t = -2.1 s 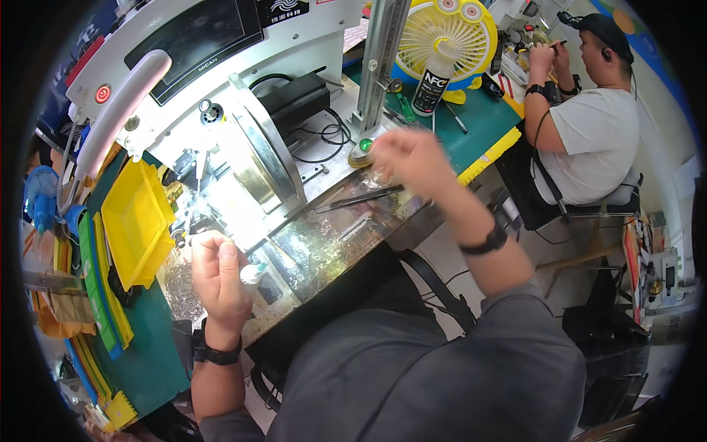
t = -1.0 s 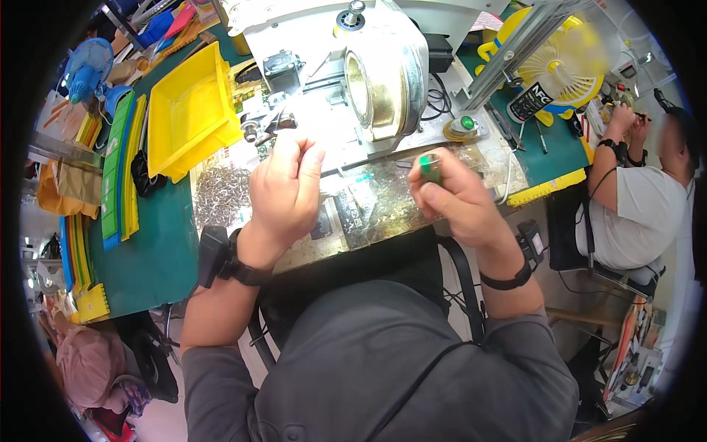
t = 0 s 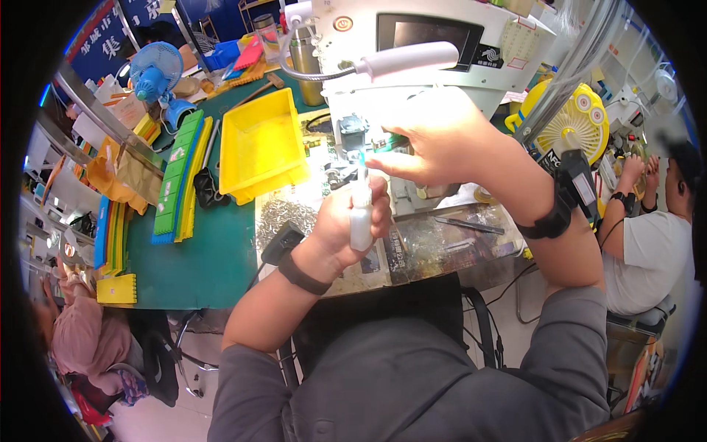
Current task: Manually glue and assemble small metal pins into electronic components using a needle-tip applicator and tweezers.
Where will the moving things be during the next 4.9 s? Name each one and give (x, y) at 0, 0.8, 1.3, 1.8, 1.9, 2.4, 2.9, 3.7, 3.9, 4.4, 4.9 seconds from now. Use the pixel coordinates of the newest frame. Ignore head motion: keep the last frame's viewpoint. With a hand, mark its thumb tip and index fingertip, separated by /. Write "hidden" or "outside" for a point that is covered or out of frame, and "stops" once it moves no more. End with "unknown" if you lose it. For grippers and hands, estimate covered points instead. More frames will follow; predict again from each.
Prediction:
green lighter: (391, 141) (386, 141) (386, 141) (385, 141) (389, 141) (402, 132) (405, 144) (377, 139) stops
right hand: (373, 160)/(386, 121) (376, 154)/(368, 111) (379, 149)/(355, 97) (378, 154)/(362, 103) (379, 157)/(363, 104) (382, 158)/(401, 122) (413, 146)/(409, 131) (372, 175)/(358, 136) (368, 157)/(369, 128) (370, 158)/(368, 131) (376, 169)/(361, 130)

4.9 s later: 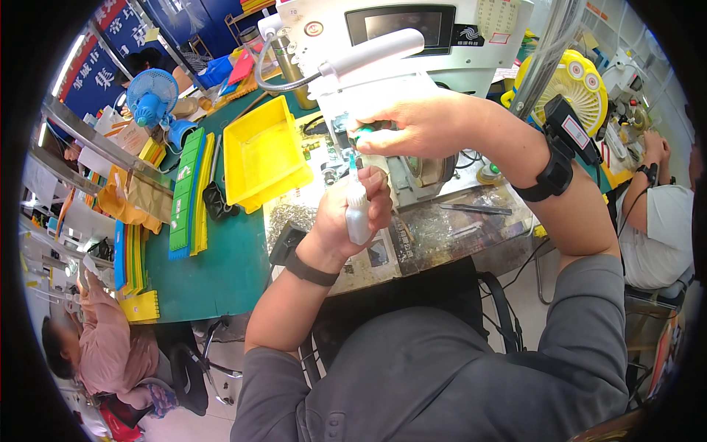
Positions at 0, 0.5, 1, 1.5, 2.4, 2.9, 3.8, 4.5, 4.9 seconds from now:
white needle-tip glue bottle: (357, 210) (356, 211) (356, 210) (372, 221) (393, 222) (439, 222) (470, 196) (430, 193) (430, 192)
green lighter: (363, 131) (364, 132) (366, 129) (498, 181) (533, 181) stops
left hand: (371, 174)/(375, 189) (367, 174)/(367, 192) (369, 173)/(370, 191) (384, 197)/(382, 204) (382, 195)/(382, 198) (387, 200)/(382, 196) (391, 202)/(388, 191) (391, 197)/(392, 180) (383, 194)/(387, 171)
right hand: (367, 165)/(351, 128) (360, 159)/(361, 121) (389, 140)/(352, 149) (494, 207)/(488, 181) (418, 259)/(420, 228) (439, 226)/(438, 207) (441, 199)/(450, 183) (408, 190)/(414, 179) (408, 189)/(412, 178)

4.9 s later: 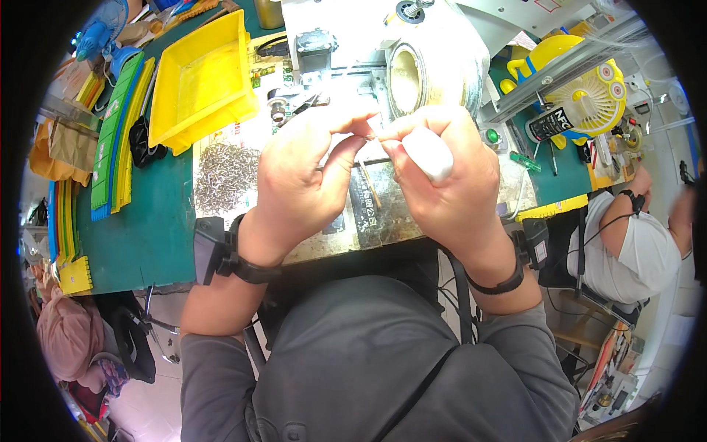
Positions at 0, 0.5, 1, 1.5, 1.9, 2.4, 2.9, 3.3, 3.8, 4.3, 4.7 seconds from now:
white needle-tip glue bottle: (426, 154) (431, 155) (423, 156) (534, 177) (520, 129) (506, 119) (518, 123) (592, 146) (615, 95) (596, 102) (596, 102)
left hand: (354, 142)/(369, 112) (367, 147)/(364, 124) (368, 158)/(367, 145) (370, 156)/(365, 144) (367, 155)/(359, 145) (371, 152)/(365, 144) (371, 153)/(366, 143) (349, 156)/(347, 151) (335, 146)/(332, 142) (354, 148)/(347, 145) (359, 150)/(351, 144)
right hand: (394, 142)/(405, 129) (396, 143)/(410, 132) (391, 146)/(401, 131) (579, 165)/(529, 139) (522, 136)/(514, 90) (487, 117)/(495, 81) (518, 120)/(515, 85) (605, 138)/(600, 132) (618, 86)/(622, 94) (476, 196)/(482, 181) (491, 197)/(487, 183)

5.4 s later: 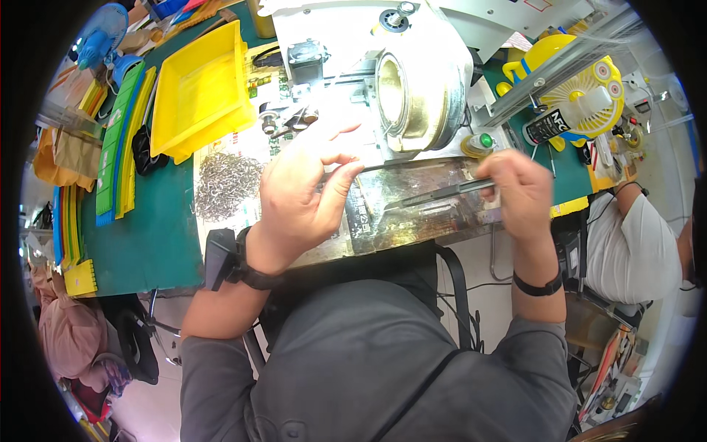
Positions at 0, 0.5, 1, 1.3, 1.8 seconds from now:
black-handled scalpel: (447, 192) (475, 164) (474, 156) (467, 155) (482, 166)
right hand: (485, 163)/(474, 170) (499, 148)/(496, 155) (500, 136)/(494, 143) (486, 141)/(483, 140) (551, 175)/(515, 151)

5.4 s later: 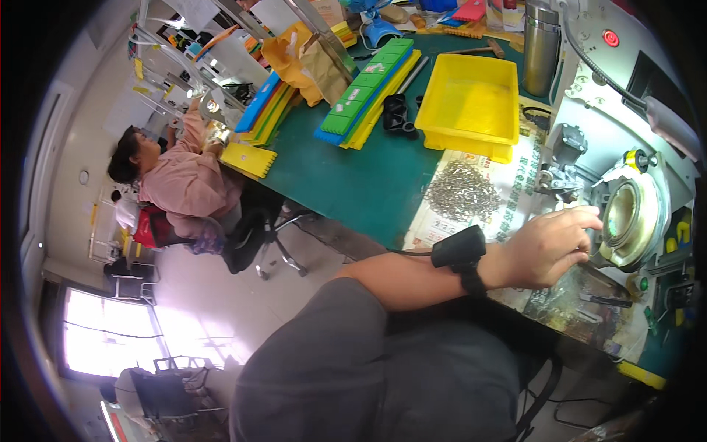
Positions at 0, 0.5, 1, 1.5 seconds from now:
left hand: (578, 258)/(580, 250) (575, 256)/(576, 249) (575, 255)/(579, 248) (566, 240)/(566, 234)

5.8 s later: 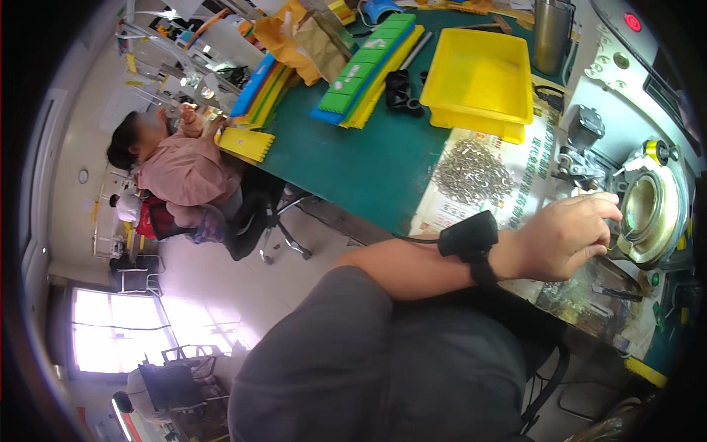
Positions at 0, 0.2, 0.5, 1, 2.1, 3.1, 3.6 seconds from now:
left hand: (598, 252)/(598, 247) (594, 252)/(599, 246) (580, 231)/(584, 224) (586, 232)/(588, 225) (594, 298)/(617, 287) (611, 293)/(623, 280) (598, 294)/(588, 299)

